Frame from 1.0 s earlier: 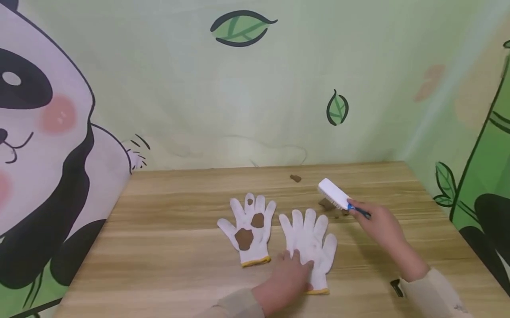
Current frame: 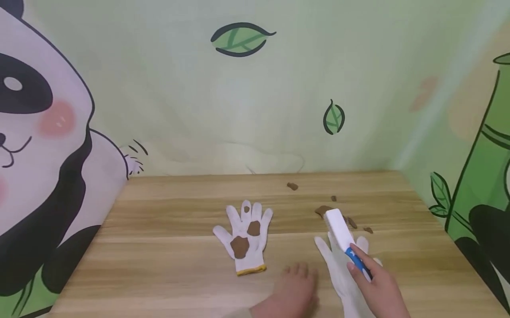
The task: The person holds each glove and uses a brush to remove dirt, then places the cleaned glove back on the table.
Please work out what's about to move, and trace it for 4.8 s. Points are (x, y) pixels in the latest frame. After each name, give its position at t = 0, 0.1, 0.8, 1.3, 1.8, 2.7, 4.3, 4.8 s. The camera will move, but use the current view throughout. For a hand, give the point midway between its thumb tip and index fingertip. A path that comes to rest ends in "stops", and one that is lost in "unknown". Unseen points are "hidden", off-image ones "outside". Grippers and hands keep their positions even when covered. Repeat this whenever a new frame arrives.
white brush with blue handle: (346, 243) (342, 242) (320, 233) (323, 231) (314, 221) hidden hidden hidden
white work glove with yellow cuff: (245, 238) (245, 238) (246, 238) (261, 243) (275, 252) hidden (277, 253) (277, 253)
left hand: (308, 272) (283, 260) (260, 252) (273, 265) (278, 258) unknown
right hand: (338, 244) (335, 245) (317, 238) (320, 234) (314, 224) unknown

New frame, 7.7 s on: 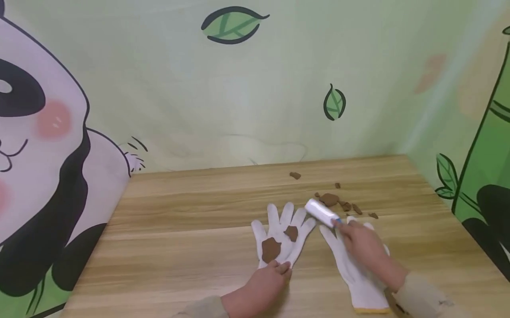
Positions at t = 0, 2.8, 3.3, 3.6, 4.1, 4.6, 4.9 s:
white brush with blue handle: (328, 216) hidden hidden hidden (318, 235) (313, 243) (315, 233)
left hand: (280, 266) (280, 267) (279, 266) (279, 269) (275, 221) stops

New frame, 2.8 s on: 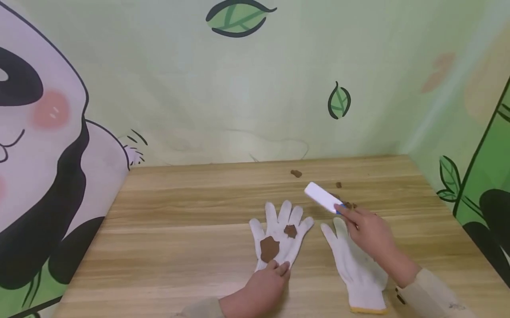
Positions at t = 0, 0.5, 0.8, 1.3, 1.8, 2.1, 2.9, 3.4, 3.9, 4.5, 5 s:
white brush with blue handle: hidden hidden hidden (319, 234) (313, 242) (315, 232) (318, 244) (323, 248) (315, 236) (319, 231) (321, 240)
left hand: (280, 266) (279, 265) (278, 268) (275, 219) (277, 223) (278, 222) (277, 222) (277, 221) (289, 217) stops

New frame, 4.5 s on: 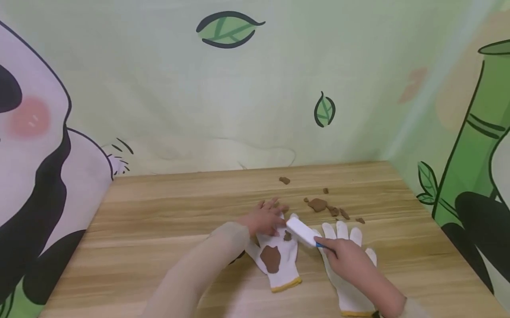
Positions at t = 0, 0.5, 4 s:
white brush with blue handle: (309, 236) (311, 245) (308, 223)
left hand: (279, 225) (279, 226) (282, 271)

